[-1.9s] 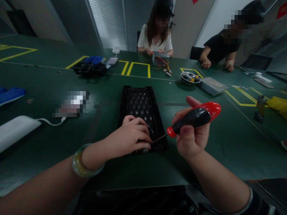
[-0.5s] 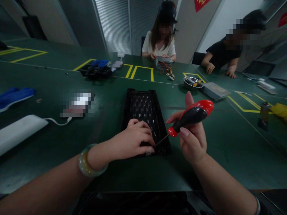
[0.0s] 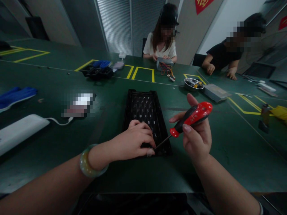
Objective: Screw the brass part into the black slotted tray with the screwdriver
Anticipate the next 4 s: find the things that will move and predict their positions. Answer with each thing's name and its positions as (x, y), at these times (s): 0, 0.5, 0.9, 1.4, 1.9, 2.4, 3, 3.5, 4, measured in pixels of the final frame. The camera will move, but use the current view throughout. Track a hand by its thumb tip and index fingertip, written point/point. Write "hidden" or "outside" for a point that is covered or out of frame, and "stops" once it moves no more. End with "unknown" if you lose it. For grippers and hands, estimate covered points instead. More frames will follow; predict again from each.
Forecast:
red and black screwdriver: (186, 122) (187, 123) (185, 123) (184, 125) (188, 127) (194, 130) (196, 131) (199, 133) (192, 133)
small brass part: (147, 155) (144, 154) (143, 154) (141, 153) (141, 153) (143, 153) stops
left hand: (156, 154)/(154, 150) (154, 146)/(154, 149) (154, 146)/(154, 149) (155, 148)/(153, 147) (155, 145)/(153, 144) (156, 146)/(153, 147) (154, 151)/(154, 149) stops
right hand: (182, 125)/(190, 99) (188, 119)/(193, 101) (186, 121)/(191, 103) (184, 123)/(192, 103) (188, 124)/(197, 105) (191, 131)/(203, 109) (193, 131)/(205, 108) (193, 137)/(206, 108) (184, 148)/(194, 108)

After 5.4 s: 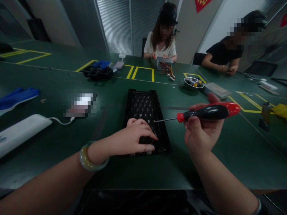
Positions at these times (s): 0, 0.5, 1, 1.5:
red and black screwdriver: (198, 115) (160, 117) (154, 119) (152, 121)
left hand: (155, 150)/(157, 142) (140, 109)/(145, 112) (130, 107)/(133, 102) (132, 108)/(134, 104)
right hand: (188, 117)/(208, 98) (162, 123)/(153, 115) (160, 124)/(148, 122) (161, 125)/(149, 127)

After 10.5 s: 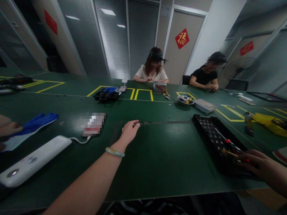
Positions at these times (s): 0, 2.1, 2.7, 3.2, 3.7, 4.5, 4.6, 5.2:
red and black screwdriver: (231, 145) (231, 145) (203, 140) (175, 136) (154, 133) stops
black slotted tray: (220, 143) (220, 143) (193, 140) (169, 138) (146, 134) stops
small brass part: (230, 153) (230, 153) (197, 150) (168, 147) (147, 144) stops
right hand: (243, 163)/(237, 161) (243, 146)/(251, 149) unknown

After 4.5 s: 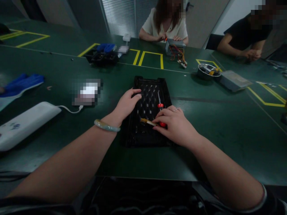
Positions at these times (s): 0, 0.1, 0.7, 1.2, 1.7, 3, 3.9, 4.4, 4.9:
red and black screwdriver: (161, 110) (161, 110) (159, 110) (175, 99) (172, 118) (184, 104) (187, 100) (187, 98) (183, 95)
small brass part: (148, 122) (149, 121) (150, 123) (150, 123) (150, 123) (150, 123) (152, 123) (151, 92) (147, 91)
left hand: (140, 95)/(141, 91) (140, 95)/(141, 92) (140, 96)/(142, 92) (140, 96)/(142, 93) (141, 96)/(142, 93) (152, 107)/(153, 105) (151, 124)/(151, 123) (145, 94)/(146, 96) (145, 92)/(146, 92)
right hand: (154, 127)/(153, 124) (154, 126)/(154, 123) (157, 122)/(156, 112) (193, 94)/(179, 96) (194, 95)/(185, 114) (214, 92)/(202, 103) (210, 91)/(198, 98) (212, 90)/(197, 97) (219, 85)/(193, 95)

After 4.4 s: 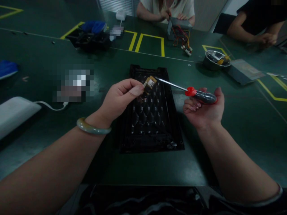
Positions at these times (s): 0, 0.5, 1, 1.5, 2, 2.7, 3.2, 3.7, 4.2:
red and black screwdriver: (193, 93) (189, 89) (195, 88) (180, 89) (168, 100) (184, 106) (186, 104) (181, 106) (180, 109)
small brass part: (149, 85) (145, 84) (144, 86) (141, 85) (155, 101) (164, 100) (166, 103) (165, 106) (168, 115)
left hand: (142, 88)/(143, 91) (141, 85)/(143, 85) (142, 89)/(142, 86) (142, 84)/(135, 72) (155, 100)/(150, 91) (156, 104)/(159, 95) (158, 106)/(159, 98) (157, 106)/(157, 106) (158, 116)/(175, 106)
right hand: (226, 83)/(205, 92) (238, 77)/(201, 89) (216, 81)/(207, 88) (199, 85)/(185, 84) (163, 111)/(165, 105) (173, 104)/(170, 107) (175, 101)/(170, 104) (173, 104)/(170, 106) (169, 108)/(167, 109)

